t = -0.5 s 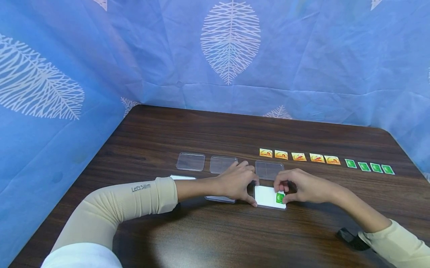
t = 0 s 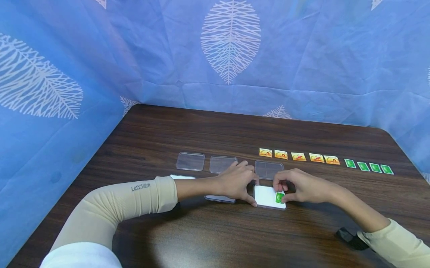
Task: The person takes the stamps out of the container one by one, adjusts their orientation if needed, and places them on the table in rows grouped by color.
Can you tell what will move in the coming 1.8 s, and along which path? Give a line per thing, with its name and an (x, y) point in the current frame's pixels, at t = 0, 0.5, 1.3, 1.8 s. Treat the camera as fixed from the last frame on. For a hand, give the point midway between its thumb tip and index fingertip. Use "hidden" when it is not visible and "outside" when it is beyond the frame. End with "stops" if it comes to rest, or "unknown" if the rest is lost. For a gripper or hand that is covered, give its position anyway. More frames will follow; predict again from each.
green stamp: (280, 198) (280, 199) (313, 190) (341, 179)
right hand: (284, 198) (283, 197) (314, 185) (342, 173)

